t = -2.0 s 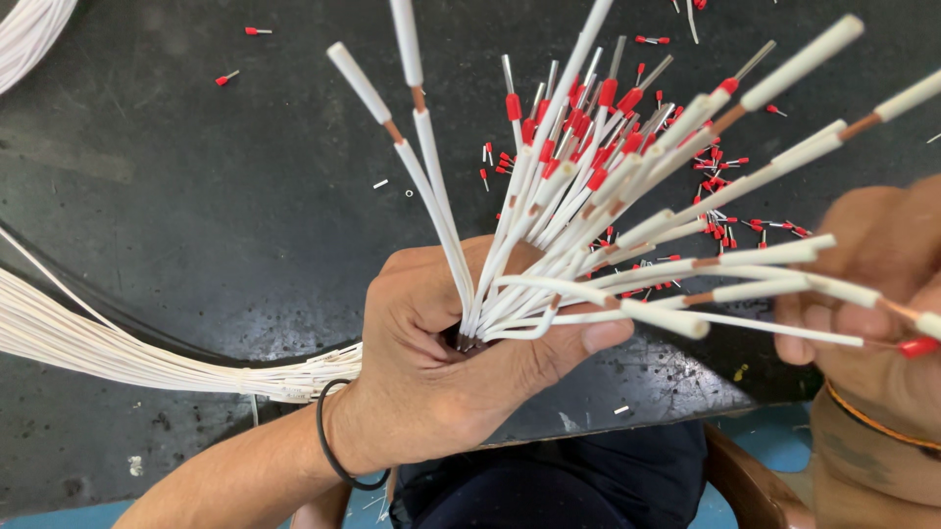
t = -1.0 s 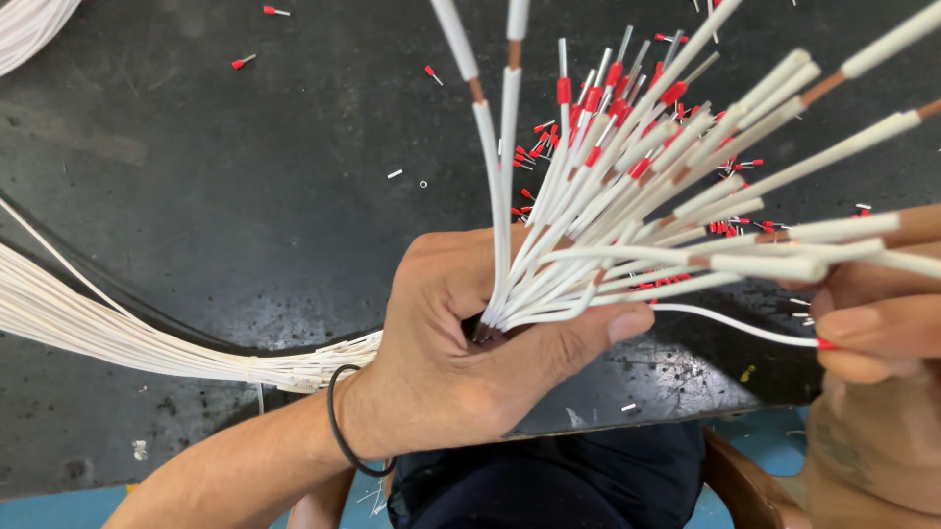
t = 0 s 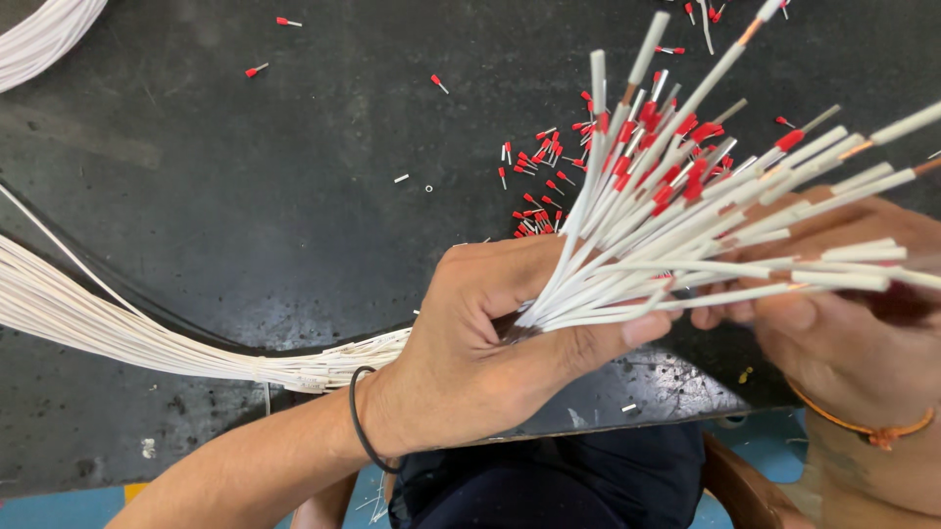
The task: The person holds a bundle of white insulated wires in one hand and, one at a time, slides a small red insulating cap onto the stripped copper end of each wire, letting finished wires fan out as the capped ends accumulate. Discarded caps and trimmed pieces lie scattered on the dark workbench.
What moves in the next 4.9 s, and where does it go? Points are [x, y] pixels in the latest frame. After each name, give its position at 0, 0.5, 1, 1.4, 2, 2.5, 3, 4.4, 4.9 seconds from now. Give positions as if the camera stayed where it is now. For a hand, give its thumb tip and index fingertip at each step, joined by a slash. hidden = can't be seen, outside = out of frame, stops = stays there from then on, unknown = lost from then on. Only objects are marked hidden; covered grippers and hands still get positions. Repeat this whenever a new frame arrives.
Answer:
bundle of white wires: [625, 250] [664, 300] [642, 279] [650, 286] [618, 258] [633, 282] [583, 223] [591, 213] [584, 241]
red insulating cap: [832, 269] [837, 219] [807, 178] [812, 202] [787, 159] [786, 175] hidden hidden hidden
left hand: [642, 328]/[662, 287] [656, 393]/[686, 321] [647, 357]/[667, 308] [661, 375]/[675, 322] [641, 338]/[662, 297] [649, 349]/[665, 318] [636, 296]/[644, 266] [626, 303]/[633, 280] [630, 331]/[631, 295]
right hand: [781, 305]/[760, 301] [769, 273]/[778, 242] [745, 351]/[750, 306] [754, 361]/[749, 322] [755, 330]/[751, 297] [835, 328]/[806, 309] [756, 250]/[748, 228] [778, 179]/[794, 152] [846, 242]/[845, 228]

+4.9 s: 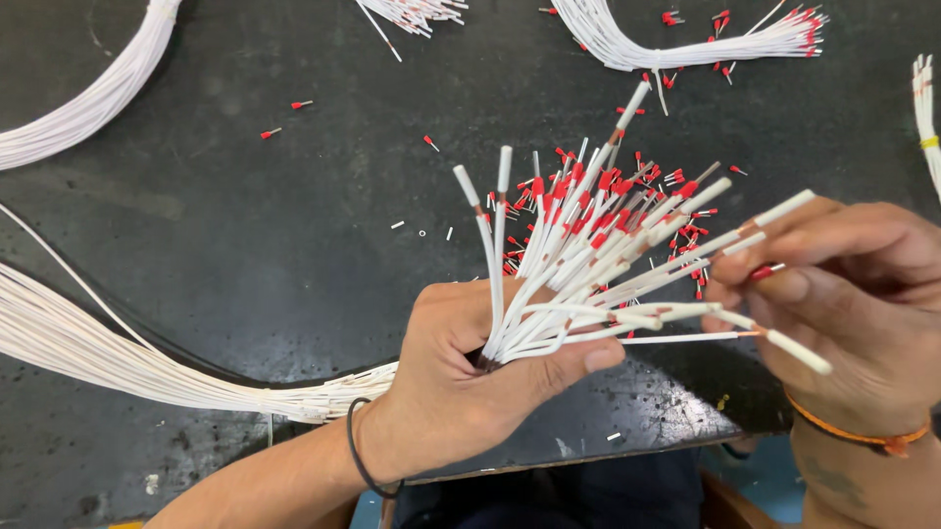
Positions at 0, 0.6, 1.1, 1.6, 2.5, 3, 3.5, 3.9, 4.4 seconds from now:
bundle of white wires: [559, 279] [554, 297] [558, 296] [559, 296] [555, 291] [579, 299] [591, 288] [593, 289] [637, 325]
red insulating cap: [762, 273] [776, 306] [792, 338] [797, 356] [765, 365] [748, 362] [751, 338] [768, 327] [739, 272]
left hand: [602, 359]/[601, 327] [581, 383]/[591, 350] [591, 378]/[600, 343] [592, 379]/[599, 347] [592, 373]/[603, 324] [602, 374]/[610, 340] [617, 365]/[627, 321] [606, 356]/[622, 320] [626, 411]/[648, 366]
right hand: [788, 277]/[785, 265] [835, 291]/[783, 303] [839, 318]/[792, 315] [858, 339]/[799, 325] [765, 369]/[787, 347] [756, 356]/[753, 337] [746, 385]/[743, 317] [693, 350]/[707, 316] [719, 322]/[721, 290]

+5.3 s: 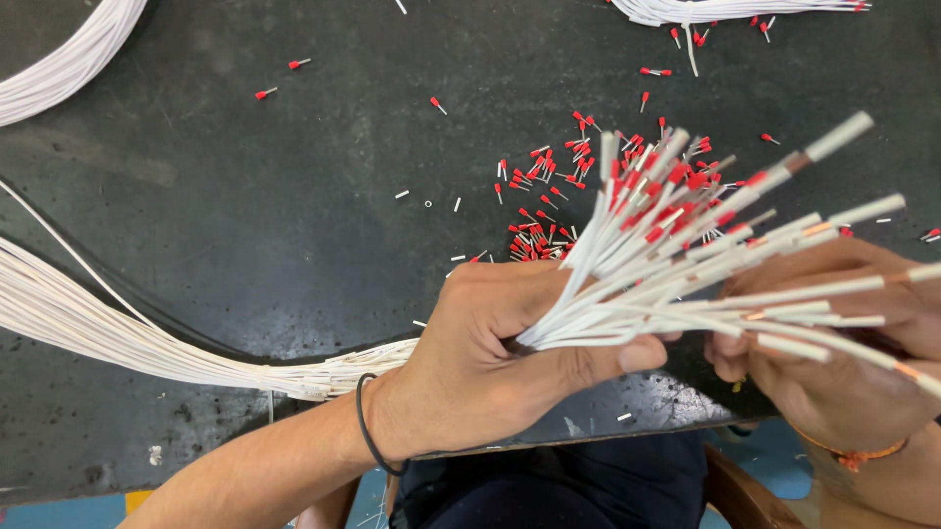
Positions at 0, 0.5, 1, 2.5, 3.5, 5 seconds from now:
bundle of white wires: [625, 279] [620, 275] [542, 202] [573, 241] [573, 253] [565, 233]
red insulating cap: hidden hidden hidden [801, 230] [841, 293] [745, 305]
left hand: [635, 354]/[649, 309] [636, 351]/[640, 308] [594, 279]/[601, 267] [616, 332]/[617, 288] [608, 342]/[618, 305] [606, 314]/[606, 296]
right hand: [734, 308]/[730, 306] [836, 317]/[803, 301] [692, 309]/[668, 277] [828, 227]/[806, 225] [902, 270]/[848, 278] [754, 291]/[776, 274]

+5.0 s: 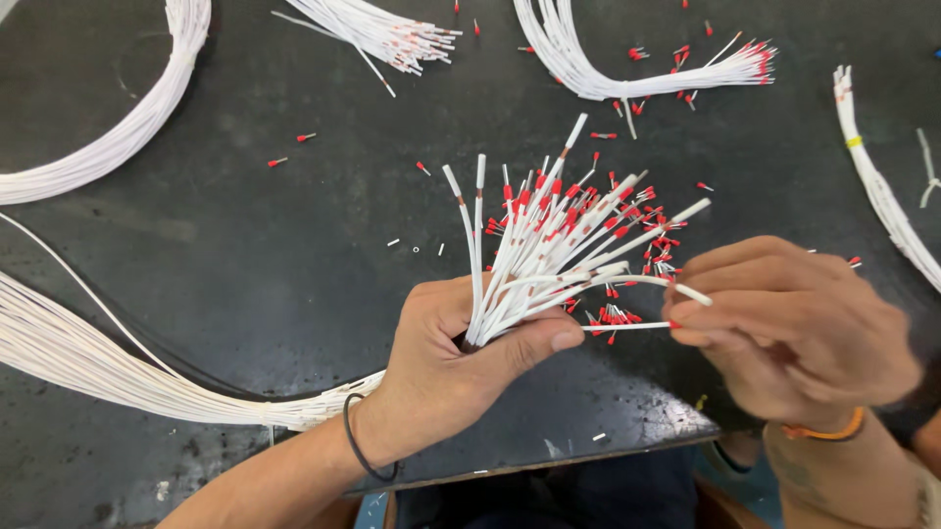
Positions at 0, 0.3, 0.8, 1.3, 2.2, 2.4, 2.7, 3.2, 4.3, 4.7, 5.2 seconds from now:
bundle of white wires: [529, 272] [535, 267] [540, 251] [549, 241] [533, 118] [515, 124] [515, 193] [535, 238] [518, 233] [511, 228] [506, 240]
red insulating cap: [675, 325] [673, 325] [676, 290] [667, 236] hidden hidden hidden hidden hidden hidden hidden
left hand: [567, 339]/[567, 324] [570, 337]/[569, 330] [567, 313]/[567, 313] [560, 301]/[581, 299] [558, 187]/[565, 163] [545, 173]/[550, 165] [533, 251]/[554, 228] [547, 301]/[572, 271] [542, 294]/[562, 271] [544, 298]/[550, 278] [540, 306]/[548, 280]
right hand: [679, 313]/[696, 299] [674, 318]/[692, 308] [635, 304]/[630, 283] [653, 261]/[643, 256] [592, 185]/[587, 193] [553, 176]/[549, 180] [608, 234]/[604, 217] [615, 266]/[614, 252] [604, 269]/[607, 267] [648, 261]/[652, 256] [744, 248]/[722, 259]

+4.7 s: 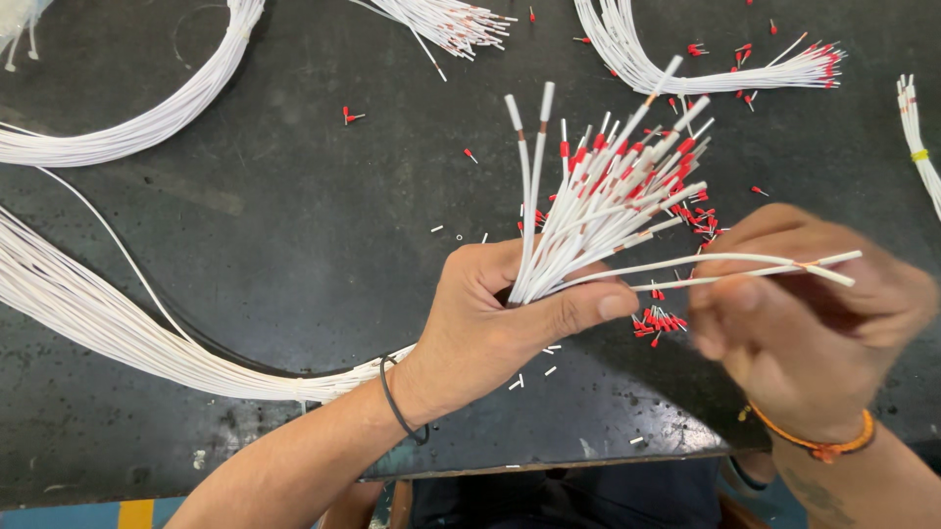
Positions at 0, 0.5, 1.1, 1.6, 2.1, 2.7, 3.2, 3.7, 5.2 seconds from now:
bundle of white wires: [576, 228] [570, 240] [540, 195] [561, 211] [557, 219] [559, 231] [565, 228] [558, 241] [549, 252]
left hand: [610, 302]/[615, 282] [605, 310]/[612, 284] [589, 260]/[597, 248] [607, 280]/[616, 259] [601, 284]/[613, 262] [601, 304]/[610, 293] [605, 301]/[610, 291] [604, 310]/[608, 296] [593, 321]/[594, 312]
right hand: [727, 270]/[730, 265] [835, 262]/[805, 273] [685, 304]/[684, 281] [602, 279]/[596, 264] [657, 262]/[646, 232] [747, 212]/[729, 197] [673, 261]/[678, 266] [891, 196]/[870, 213] [929, 271]/[868, 281]

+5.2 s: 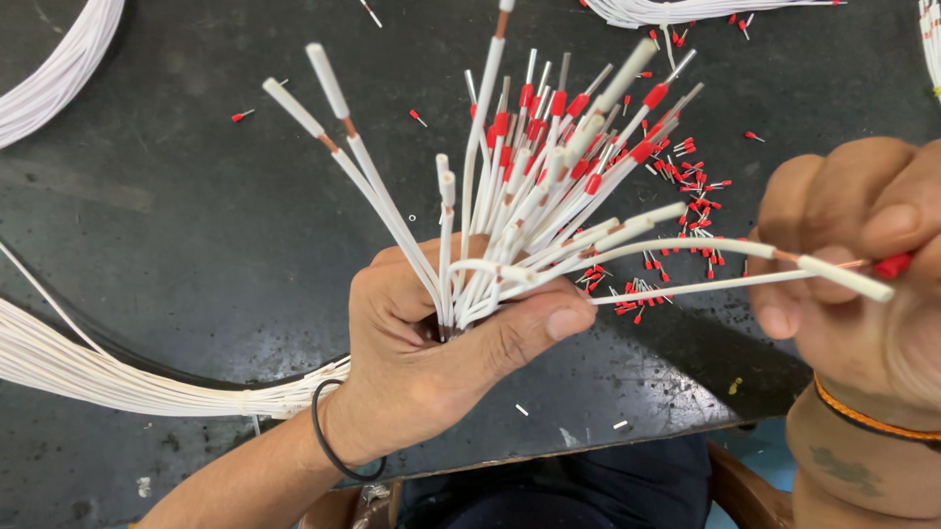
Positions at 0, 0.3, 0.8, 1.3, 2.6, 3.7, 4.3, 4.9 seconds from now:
bundle of white wires: [507, 238] [507, 239] [506, 238] [507, 236] [544, 232] [564, 239] [543, 242] [492, 175]
red insulating cap: [892, 266] [868, 233] [891, 269] [849, 291] [835, 264] [707, 127] [718, 137] hidden
left hand: [562, 319]/[563, 308] [565, 320]/[566, 298] [565, 318]/[566, 303] [568, 316]/[568, 303] [580, 300]/[598, 282] [594, 314]/[619, 286] [592, 317]/[604, 288] [551, 251]/[564, 244]
right hand: outside/[879, 248] [932, 204]/[869, 224] outside/[881, 252] [831, 280]/[817, 279] [725, 292]/[719, 251] [803, 290]/[771, 253] [869, 236]/[820, 240] [640, 229]/[638, 217]

